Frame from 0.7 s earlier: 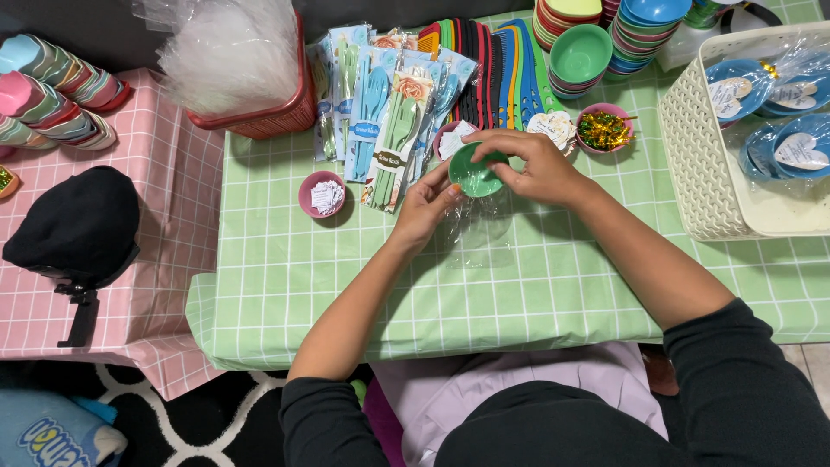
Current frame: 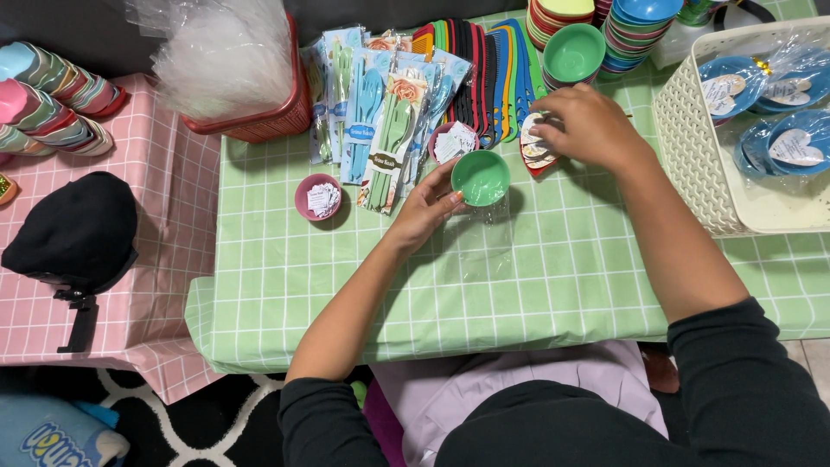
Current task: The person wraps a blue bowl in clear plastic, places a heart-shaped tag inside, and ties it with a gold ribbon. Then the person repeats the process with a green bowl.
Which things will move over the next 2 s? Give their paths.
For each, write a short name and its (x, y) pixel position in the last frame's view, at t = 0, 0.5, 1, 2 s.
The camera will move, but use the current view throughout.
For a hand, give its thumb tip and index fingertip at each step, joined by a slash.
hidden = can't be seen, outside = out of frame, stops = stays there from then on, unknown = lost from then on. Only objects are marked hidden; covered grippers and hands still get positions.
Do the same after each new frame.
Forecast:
white heart-shaped tag: (536, 134) (532, 134) (507, 129) (468, 173)
right hand: (533, 131)/(530, 108) (534, 142)/(520, 113) (510, 136)/(504, 111) (473, 161)/(470, 162)

